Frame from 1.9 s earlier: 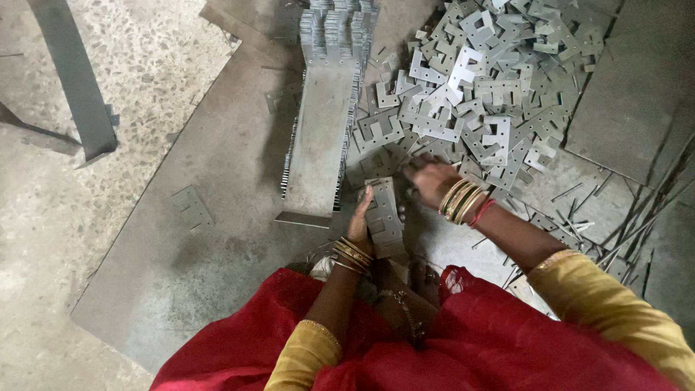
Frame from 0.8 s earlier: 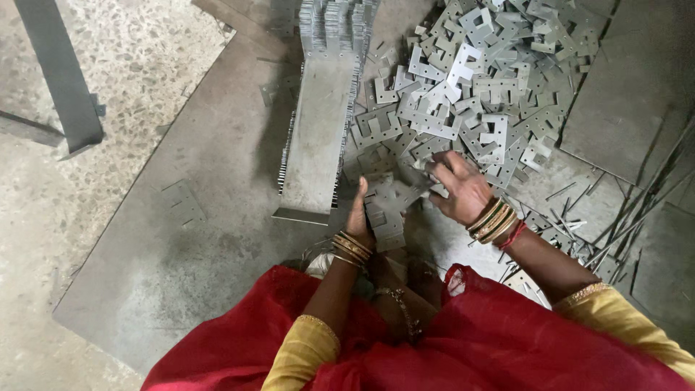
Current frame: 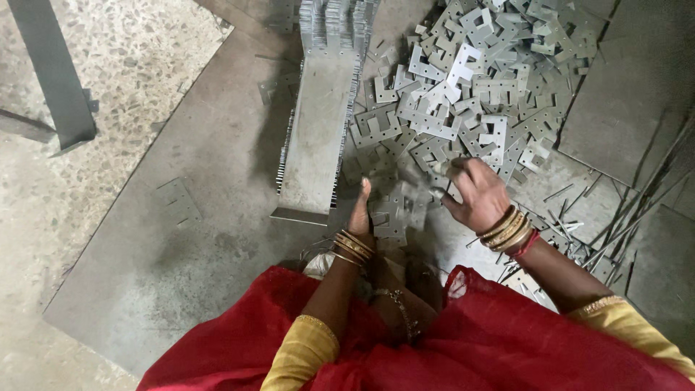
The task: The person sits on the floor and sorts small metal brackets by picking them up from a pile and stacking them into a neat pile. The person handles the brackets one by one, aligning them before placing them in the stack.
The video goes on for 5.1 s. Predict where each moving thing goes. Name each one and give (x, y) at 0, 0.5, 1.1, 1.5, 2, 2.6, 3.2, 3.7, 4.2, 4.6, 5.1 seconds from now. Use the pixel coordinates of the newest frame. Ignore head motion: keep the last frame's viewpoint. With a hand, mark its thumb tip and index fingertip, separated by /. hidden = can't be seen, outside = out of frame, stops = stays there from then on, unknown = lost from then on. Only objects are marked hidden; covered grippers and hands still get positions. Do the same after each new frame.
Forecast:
bunch of E-shaped metal brackets: (388, 213) (383, 211) (382, 214) (384, 213) (393, 216) (417, 206) (418, 210) (411, 213) (422, 212) (414, 211) (422, 212)
left hand: (361, 183)/(370, 178) (357, 182)/(387, 191) (364, 185)/(388, 192) (365, 183)/(390, 189) (395, 200)/(405, 199) (402, 180)/(423, 190) (408, 196)/(418, 199) (402, 193)/(422, 197) (398, 254)/(407, 204) (405, 206)/(420, 210) (415, 197)/(430, 204)
right hand: (438, 189)/(447, 164) (436, 194)/(443, 177) (428, 194)/(434, 179) (441, 211)/(449, 186) (489, 159)/(509, 139) (480, 145)/(500, 114) (470, 165)/(477, 143) (474, 181)/(479, 160) (486, 175)/(512, 150) (490, 170)/(525, 146) (492, 183)/(492, 166)

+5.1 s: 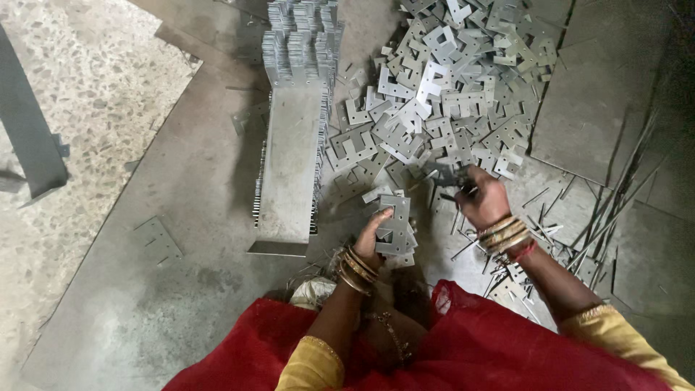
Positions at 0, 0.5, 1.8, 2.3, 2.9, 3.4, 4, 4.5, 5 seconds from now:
left hand: (387, 213)/(403, 217) (385, 217)/(401, 217) (384, 211)/(402, 215) (384, 207)/(400, 211) (382, 210)/(392, 204) (392, 217)/(405, 213) (383, 215)/(408, 220) (393, 217)/(413, 222) (391, 215)/(404, 214)
right hand: (459, 193)/(458, 176) (479, 187)/(500, 169) (501, 191)/(529, 188) (477, 210)/(468, 194) (513, 211)/(502, 200) (471, 198)/(487, 180) (495, 225)/(497, 215) (464, 211)/(458, 197) (493, 221)/(491, 220)

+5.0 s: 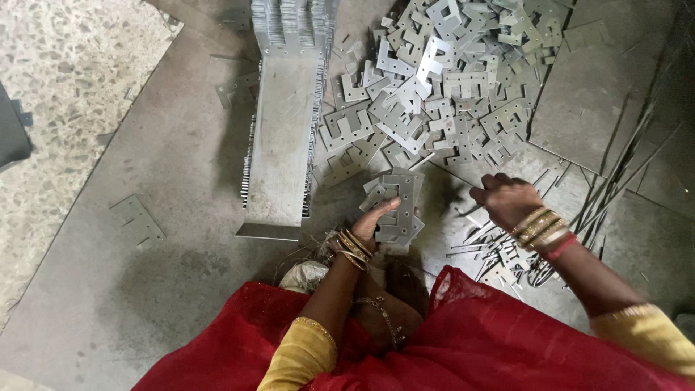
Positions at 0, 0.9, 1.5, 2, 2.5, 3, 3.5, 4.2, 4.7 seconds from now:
bunch of E-shaped metal brackets: (395, 210) (365, 183) (298, 169) (284, 181) (272, 183) (277, 180) (280, 170) (279, 171) (278, 110)
left hand: (391, 200)/(404, 199) (370, 195)/(371, 178) (286, 219)/(278, 165) (243, 167)/(255, 160) (181, 140)/(227, 117) (184, 141)/(235, 116) (181, 139)/(241, 113) (202, 130)/(244, 118) (253, 142)/(223, 125)
right hand: (495, 208)/(493, 207) (395, 198)/(397, 158) (298, 213)/(310, 134) (300, 206)/(295, 142) (285, 220)/(288, 147) (288, 216)/(308, 138) (286, 212)/(307, 134) (294, 212)/(286, 137) (295, 142)/(280, 78)

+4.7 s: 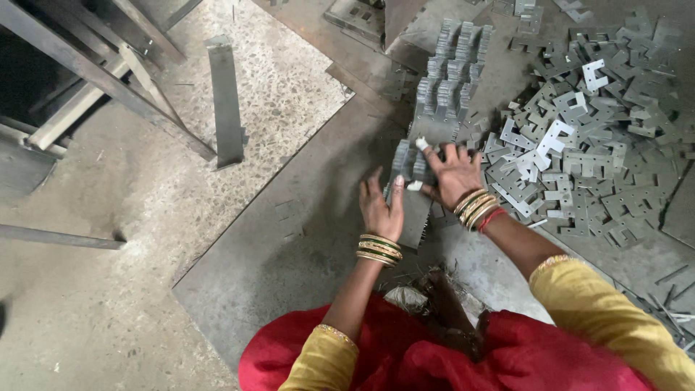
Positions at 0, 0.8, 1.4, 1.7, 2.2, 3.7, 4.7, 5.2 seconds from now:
bunch of E-shaped metal brackets: (412, 165) (427, 132) (427, 132) (427, 132) hidden hidden hidden hidden
small bunch of E-shaped metal brackets: hidden hidden hidden hidden hidden (519, 241) (531, 239) (533, 244)
left hand: (399, 181)/(378, 168) (387, 78)/(388, 82) (415, 43)/(425, 60) (405, 45)/(405, 58) (541, 226)/(562, 232) (509, 212)/(538, 218) (534, 225)/(539, 224) (539, 232)/(545, 231)
right hand: (421, 189)/(422, 143) (479, 115)/(525, 82) (453, 75)/(472, 70) (516, 102)/(532, 92) (632, 227)/(637, 214) (601, 209)/(630, 192) (628, 215)/(626, 206) (678, 216)/(661, 192)

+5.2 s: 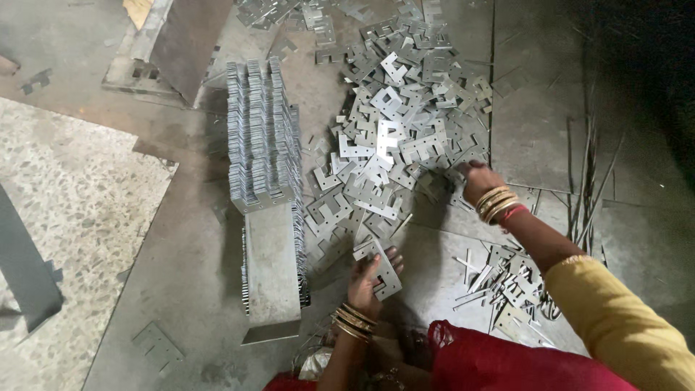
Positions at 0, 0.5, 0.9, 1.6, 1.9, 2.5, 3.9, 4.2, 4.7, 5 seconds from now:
small bunch of E-shaped metal brackets: (378, 268) (379, 275) (381, 275) (384, 274) (394, 274) (385, 278) (383, 281) (381, 283) (387, 286) (380, 282)
left hand: (377, 257)/(384, 248) (380, 264)/(385, 256) (383, 263)/(385, 251) (383, 264)/(384, 256) (376, 265)/(389, 265) (359, 257)/(392, 259) (363, 259)/(384, 255) (367, 259)/(390, 260) (372, 262)/(393, 263) (352, 260)/(377, 253)
right hand: (473, 184)/(455, 167) (479, 200)/(475, 186) (470, 220)/(473, 213) (456, 234)/(446, 211) (445, 246)/(427, 234) (490, 223)/(490, 214) (489, 222)/(499, 219) (468, 231)/(479, 208) (472, 208)/(472, 195) (480, 220)/(473, 209)

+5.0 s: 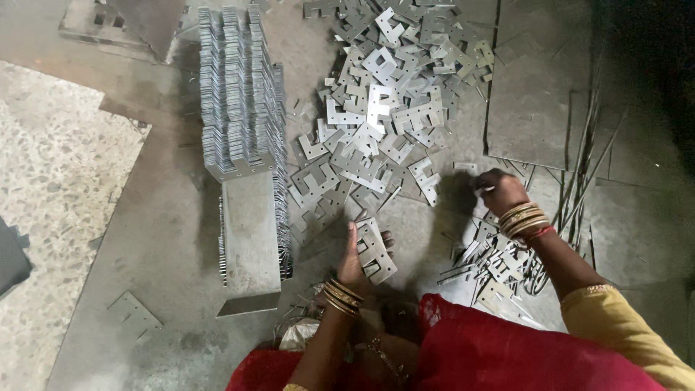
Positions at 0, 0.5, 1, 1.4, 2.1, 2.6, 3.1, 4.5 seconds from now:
left hand: (346, 228)/(372, 222) (338, 228)/(378, 228) (344, 230)/(377, 231) (367, 239)/(371, 231) (360, 241)/(367, 245) (358, 240)/(373, 233) (349, 232)/(382, 233) (357, 235)/(377, 231)
right hand: (479, 193)/(472, 182) (461, 179)/(487, 163) (439, 202)/(432, 185) (428, 198)/(432, 176) (418, 137)/(406, 98) (430, 192)/(420, 162) (432, 211)/(427, 188) (424, 208)/(421, 185)

